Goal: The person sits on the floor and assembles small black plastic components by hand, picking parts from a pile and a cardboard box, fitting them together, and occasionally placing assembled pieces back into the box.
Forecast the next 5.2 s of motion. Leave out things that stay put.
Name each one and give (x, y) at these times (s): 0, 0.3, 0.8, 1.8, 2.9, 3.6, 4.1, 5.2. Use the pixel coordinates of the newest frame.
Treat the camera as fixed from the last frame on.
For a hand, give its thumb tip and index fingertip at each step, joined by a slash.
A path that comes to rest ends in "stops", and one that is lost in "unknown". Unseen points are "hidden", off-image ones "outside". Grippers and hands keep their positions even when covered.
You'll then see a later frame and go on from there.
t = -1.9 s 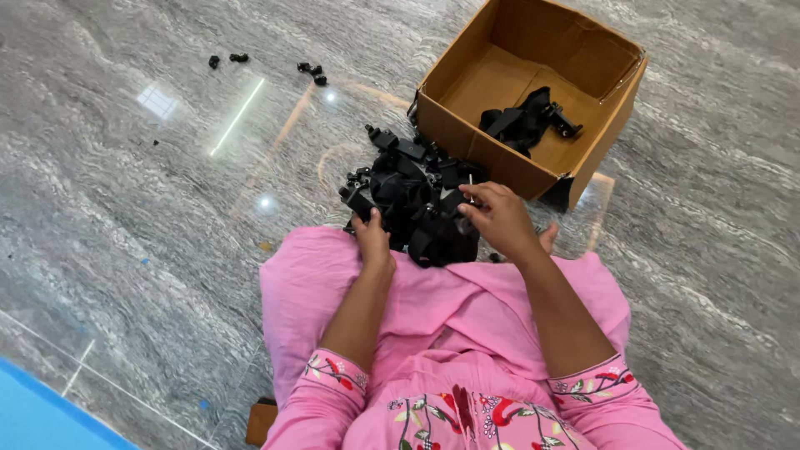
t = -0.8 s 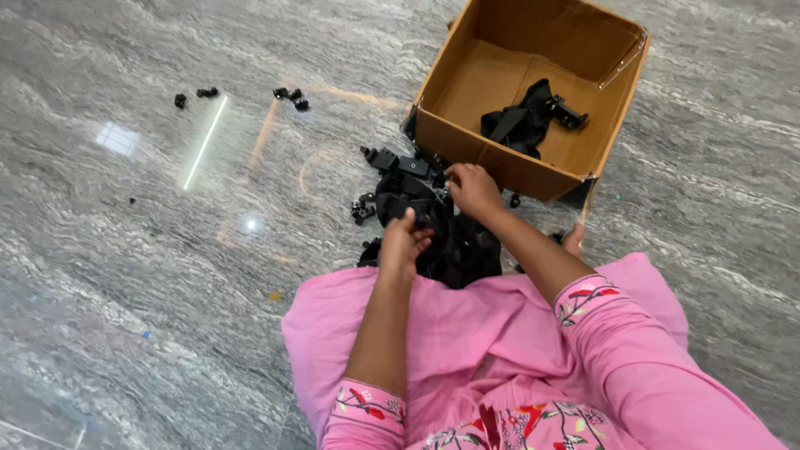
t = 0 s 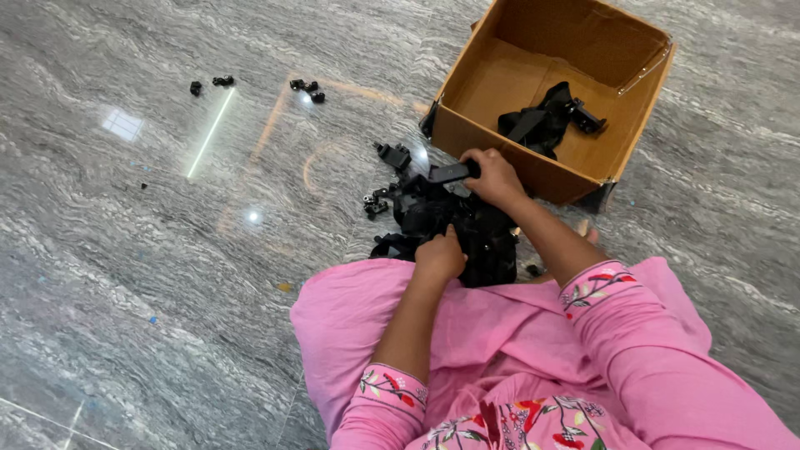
black phone holder clamp: (452, 172) (496, 181) (530, 193) (442, 217) (431, 221) (419, 208) (394, 210) (407, 199)
black elastic head strap: hidden hidden (489, 231) (482, 220) (546, 196) (542, 213) stops
left hand: (465, 257)/(448, 224) (462, 246)/(447, 221) (461, 240)/(443, 218) (446, 218)/(435, 200) (432, 216)/(420, 206) (419, 209)/(412, 200) (399, 204)/(391, 195) (415, 202)/(406, 189)
right hand: (466, 186)/(466, 161) (504, 189)/(510, 168) (523, 191)/(536, 151) (485, 221)/(483, 203) (574, 177)/(587, 162) (535, 174)/(535, 168) (456, 266)/(450, 250) (489, 203)/(491, 195)

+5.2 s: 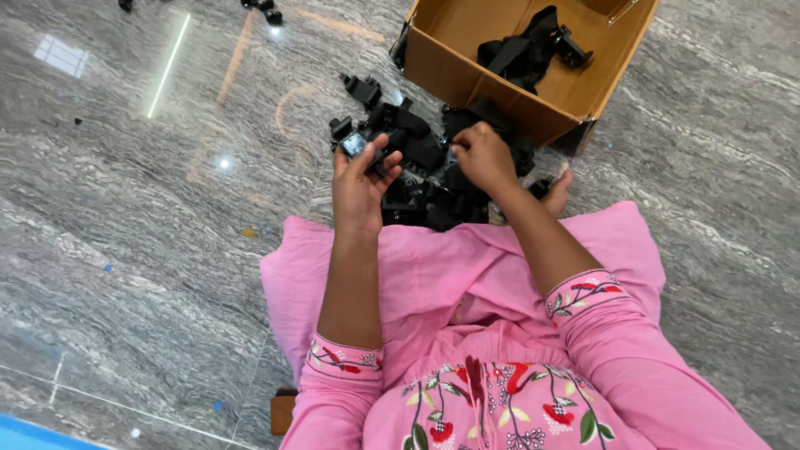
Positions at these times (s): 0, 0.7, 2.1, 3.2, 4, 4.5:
black phone holder clamp: (356, 145) (353, 146) hidden hidden hidden (439, 180)
black head strap with mounting plate: (465, 169) (456, 156) (517, 146) (515, 178) (445, 170) (314, 163)
left hand: (369, 148)/(360, 132) (369, 147)/(357, 138) (427, 184)/(423, 183) (460, 213)/(467, 156) (392, 158)/(374, 129) (270, 169)/(264, 144)
right hand: (453, 148)/(456, 139) (458, 140)/(449, 124) (584, 139)/(563, 81) (589, 125)/(539, 117) (502, 122)/(496, 137) (436, 191)/(432, 171)

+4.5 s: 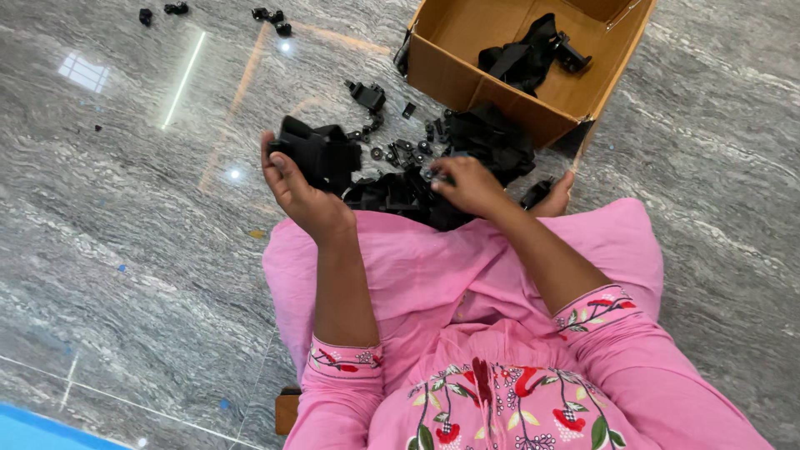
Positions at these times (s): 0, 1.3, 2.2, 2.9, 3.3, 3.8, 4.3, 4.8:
black phone holder clamp: (440, 177) (482, 130) (473, 138) (467, 168) (474, 138) (494, 133) (480, 147) (486, 144)
black head strap with mounting plate: (318, 155) (445, 224) (442, 230) (445, 243) (450, 207) (464, 207) (460, 233) (459, 227)
left hand: (276, 160)/(271, 137) (447, 195)/(447, 181) (441, 198)/(437, 188) (434, 196)/(442, 176) (434, 179)/(425, 179) (455, 184)/(450, 166) (462, 203)/(470, 192) (462, 201)/(467, 189)
right hand: (436, 187)/(433, 168) (470, 158)/(451, 145) (466, 181)/(441, 157) (454, 210)/(428, 190) (466, 164)/(454, 124) (497, 130)/(496, 109) (489, 139)/(468, 121) (496, 133)/(475, 116)

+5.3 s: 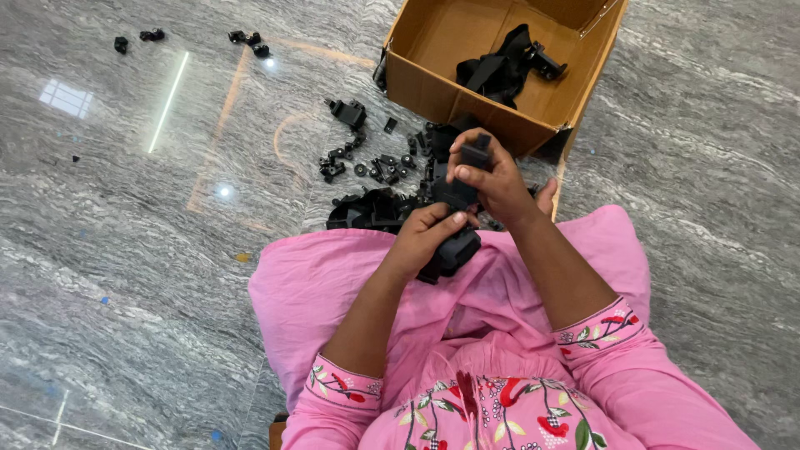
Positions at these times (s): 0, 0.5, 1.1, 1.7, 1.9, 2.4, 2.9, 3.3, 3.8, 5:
black phone holder clamp: (470, 166) (475, 168) (474, 168) (454, 184) (442, 188) (439, 196) (472, 150) (450, 147) (422, 143) (422, 143)
black head strap with mounting plate: (451, 245) (453, 249) (453, 248) (455, 265) (449, 263) (449, 269) (465, 284) (474, 310) (474, 302) (470, 289)
black bundled head strap: (365, 210) (365, 210) (365, 210) (365, 210) (365, 210) (365, 210) (365, 210) (365, 210) (379, 190) (390, 192)
left hand: (463, 216)/(474, 221) (465, 221)/(471, 227) (462, 213)/(448, 221) (454, 214)/(447, 218) (451, 214)/(447, 217) (460, 225)/(461, 208) (477, 253)/(453, 260) (484, 317)/(488, 296) (479, 289)/(481, 274) (466, 267)/(467, 261)
right hand: (458, 171)/(457, 148) (459, 168)/(467, 164) (457, 156)/(475, 167) (432, 178)/(460, 178) (422, 190)/(448, 171) (420, 200)/(448, 179) (455, 146)/(474, 144) (409, 202)/(392, 180) (429, 187)/(404, 174) (419, 190)/(429, 184)

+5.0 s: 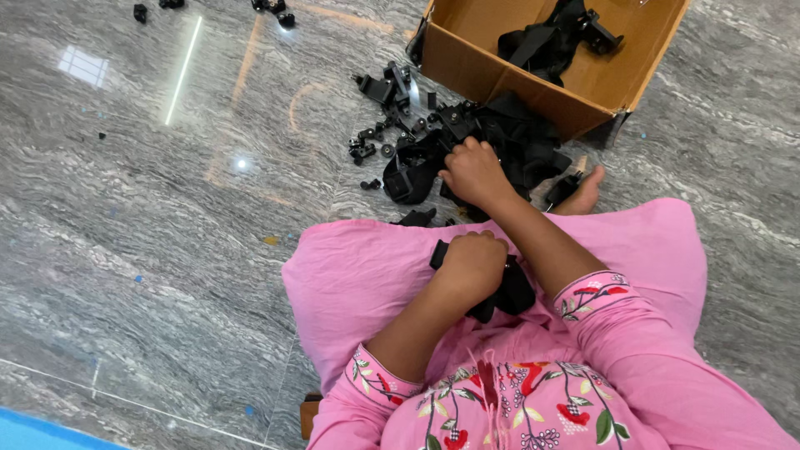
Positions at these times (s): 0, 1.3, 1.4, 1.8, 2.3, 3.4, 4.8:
black head strap with mounting plate: (498, 286) (492, 253) (491, 238) (481, 225) (486, 239) (486, 226) (474, 227)
small black mount adapter: hidden (465, 154) (487, 158) (494, 180) (494, 194) (490, 186) (460, 180)
left hand: (494, 264)/(494, 256) (495, 208)/(491, 195) (490, 205)/(483, 187) (483, 204)/(483, 181) (485, 214)/(484, 190) (487, 199)/(487, 182) (455, 184)/(466, 183)
right hand: (443, 176)/(454, 169) (479, 153)/(462, 142) (508, 158)/(489, 147) (512, 186)/(500, 169) (513, 195)/(504, 183) (507, 191)/(496, 154) (548, 182)/(546, 176)

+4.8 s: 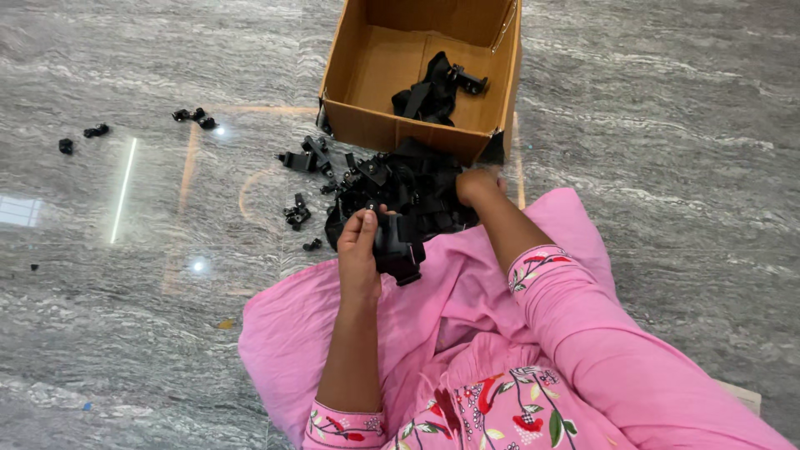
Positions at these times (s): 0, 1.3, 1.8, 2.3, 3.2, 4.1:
black-handled screwdriver: hidden (412, 173) (424, 179) (422, 182) (420, 151) hidden
small black mount adapter: (372, 209) (401, 219) (406, 228) (406, 226) (372, 211) (381, 205)
left hand: (369, 214)/(379, 211) (396, 226)/(398, 224) (415, 237)/(395, 224) (411, 236)/(396, 227) (370, 217)/(377, 218) (391, 230)/(387, 213)
right hand: (471, 197)/(469, 192) (416, 160)/(410, 139) (427, 176)/(429, 148) (425, 184)/(429, 162) (411, 160)/(413, 138) (385, 219)/(375, 200)

